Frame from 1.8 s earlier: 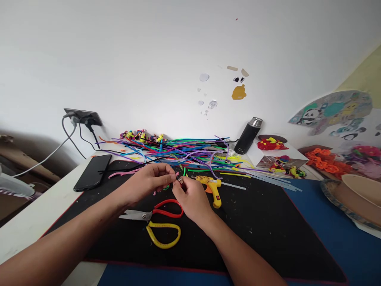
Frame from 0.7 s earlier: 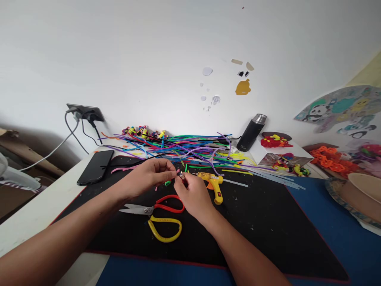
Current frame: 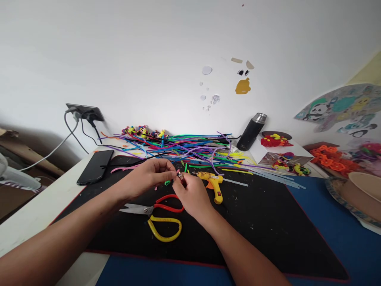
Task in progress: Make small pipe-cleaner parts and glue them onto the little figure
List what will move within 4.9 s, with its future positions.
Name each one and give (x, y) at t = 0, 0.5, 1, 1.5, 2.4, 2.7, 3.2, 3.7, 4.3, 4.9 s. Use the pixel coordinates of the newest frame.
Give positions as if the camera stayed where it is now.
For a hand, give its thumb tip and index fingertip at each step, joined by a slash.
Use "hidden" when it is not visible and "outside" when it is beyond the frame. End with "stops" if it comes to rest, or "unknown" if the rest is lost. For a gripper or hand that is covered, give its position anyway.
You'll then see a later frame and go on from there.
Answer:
pink lighter: (182, 177) (182, 173) (188, 168) (188, 168) (190, 167) (190, 168) (191, 167) (190, 167) (189, 168) (193, 166)
left hand: (180, 175)/(174, 178) (177, 169)/(171, 173) (178, 169)/(172, 173) (180, 171)/(173, 175) (181, 173)/(172, 180) (182, 174)/(174, 180) (182, 174)/(172, 180) (182, 175)/(172, 181) (183, 173)/(173, 180) (179, 167)/(174, 177)
right hand: (175, 179)/(181, 189) (173, 172)/(182, 182) (180, 166)/(186, 176) (180, 165)/(185, 176) (180, 167)/(179, 171) (180, 168)/(180, 172) (182, 166)/(179, 171) (181, 167)/(182, 173) (181, 167)/(179, 172) (183, 165)/(183, 172)

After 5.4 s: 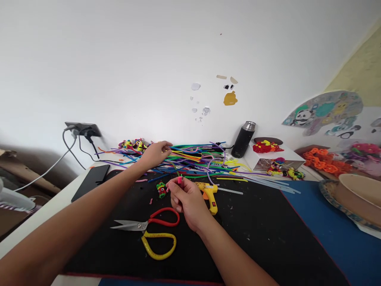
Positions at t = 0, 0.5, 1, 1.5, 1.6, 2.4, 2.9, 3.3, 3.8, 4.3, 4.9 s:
pink lighter: (179, 181) (178, 183) (176, 183) (174, 186) (173, 186) (172, 187) (171, 188) (175, 185) (185, 177) (186, 176) (184, 178)
small pink pipe-cleaner piece: (168, 185) hidden hidden hidden hidden hidden hidden hidden (173, 179) stops
bundle of bright multicolored pipe cleaners: (173, 153) (174, 153) (161, 134) (158, 142) (159, 145) (164, 146) (167, 154) stops
left hand: (172, 152)/(173, 148) (173, 153)/(177, 148) (169, 135)/(164, 137) (165, 143)/(162, 146) (166, 146)/(162, 147) (166, 144)/(165, 145) (168, 143)/(171, 134) (170, 160)/(168, 160) (175, 184)/(170, 191) (176, 183)/(170, 187) (172, 178)/(167, 181)
right hand: (168, 182)/(170, 187) (167, 182)/(168, 189) (165, 185)/(167, 191) (162, 188)/(164, 193) (162, 188)/(164, 193) (160, 190)/(164, 194) (157, 192)/(163, 196) (163, 187)/(166, 192) (175, 176)/(175, 180) (175, 176)/(175, 179) (172, 177)/(174, 181)

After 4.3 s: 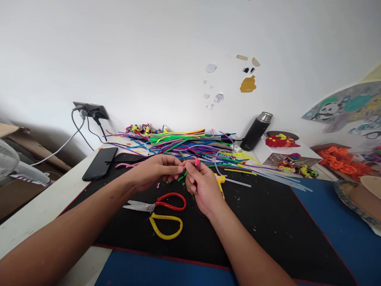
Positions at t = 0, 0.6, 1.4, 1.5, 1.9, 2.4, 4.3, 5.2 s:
pink lighter: (197, 164) (194, 165) (192, 167) (191, 167) (192, 167) (191, 168) (182, 173) (175, 178)
small pink pipe-cleaner piece: (184, 164) (181, 165) (182, 166) (182, 166) (182, 166) (181, 168) (169, 173) (163, 177)
left hand: (187, 169)/(179, 174) (182, 164)/(176, 167) (185, 168)/(180, 168) (184, 168)/(180, 168) (184, 168)/(180, 168) (183, 169)/(181, 170) (187, 129)/(188, 124) (179, 126)/(182, 126)
right hand: (186, 162)/(185, 165) (183, 163)/(184, 168) (181, 166)/(182, 171) (180, 166)/(182, 171) (181, 166)/(183, 171) (180, 167)/(184, 173) (169, 174)/(174, 182) (166, 180)/(169, 186)

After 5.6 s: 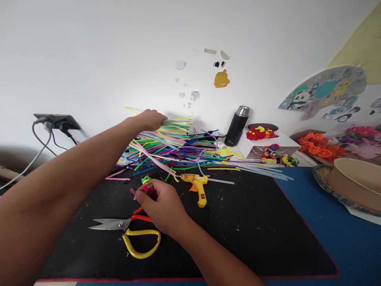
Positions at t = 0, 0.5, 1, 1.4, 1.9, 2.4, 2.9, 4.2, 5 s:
pink lighter: (146, 189) (144, 191) (142, 194) (143, 195) (144, 190) (155, 181) (151, 190) (173, 172) (171, 178)
small pink pipe-cleaner piece: (132, 191) (130, 194) (129, 197) (129, 199) (130, 193) (140, 181) (133, 191) (150, 171) (118, 176)
bundle of pastel pipe cleaners: (161, 125) (159, 130) (156, 122) (158, 128) (156, 124) (158, 137) stops
left hand: (160, 125)/(166, 123) (159, 135)/(164, 127) (156, 129)/(157, 121) (162, 129)/(160, 129) (157, 126)/(157, 124) (150, 127)/(153, 120) (157, 149)/(156, 134) (142, 174)/(146, 173) (120, 176)/(118, 180)
right hand: (136, 195)/(138, 199) (134, 198)/(138, 202) (134, 200)/(141, 205) (134, 201)/(140, 206) (134, 199)/(140, 205) (142, 184)/(146, 194) (138, 191)/(141, 199) (151, 175)/(155, 180) (143, 184)/(148, 188)

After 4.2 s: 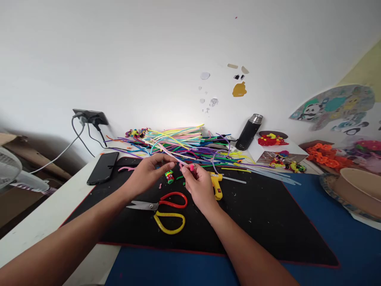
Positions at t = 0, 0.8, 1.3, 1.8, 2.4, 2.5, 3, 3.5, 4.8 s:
pink lighter: (192, 168) (189, 173) (156, 178) (149, 183) stops
small pink pipe-cleaner piece: (180, 164) (155, 166) (119, 157) (124, 160) (140, 167) (141, 167) (144, 167) (168, 179) (185, 187)
small pink pipe-cleaner piece: (160, 186) (160, 186) hidden hidden hidden hidden (158, 189) (176, 191) (187, 187)
left hand: (178, 165)/(176, 166) (158, 166)/(154, 170) (120, 154)/(120, 159) (126, 158)/(127, 163) (141, 163)/(140, 171) (141, 164)/(140, 171) (145, 167)/(144, 174) (171, 178)/(167, 184) (188, 186)/(184, 191)
right hand: (183, 167)/(183, 172) (176, 173)/(176, 178) (147, 180)/(151, 183) (140, 176)/(141, 179) (162, 186)/(163, 185) (162, 186)/(163, 185) (159, 190)/(158, 190) (176, 192)/(178, 194) (185, 188)/(187, 190)

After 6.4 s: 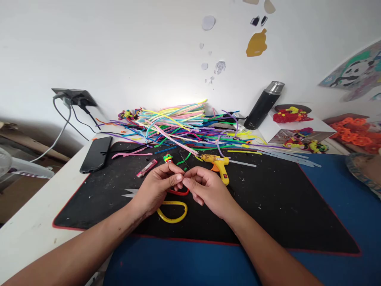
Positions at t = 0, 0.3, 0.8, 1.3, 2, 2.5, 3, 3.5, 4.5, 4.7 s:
small pink pipe-cleaner piece: (184, 179) (185, 177) (184, 174) (184, 173) (186, 173) (186, 176) (185, 179) (187, 176) (189, 170) (189, 169)
right hand: (181, 179)/(185, 182) (183, 175)/(188, 180) (181, 177)/(185, 181) (184, 176)/(188, 181) (190, 177)/(191, 182) (189, 179)/(191, 186) (189, 181)/(191, 190) (188, 176)/(189, 182) (188, 172)/(192, 180) (187, 173)/(191, 180)

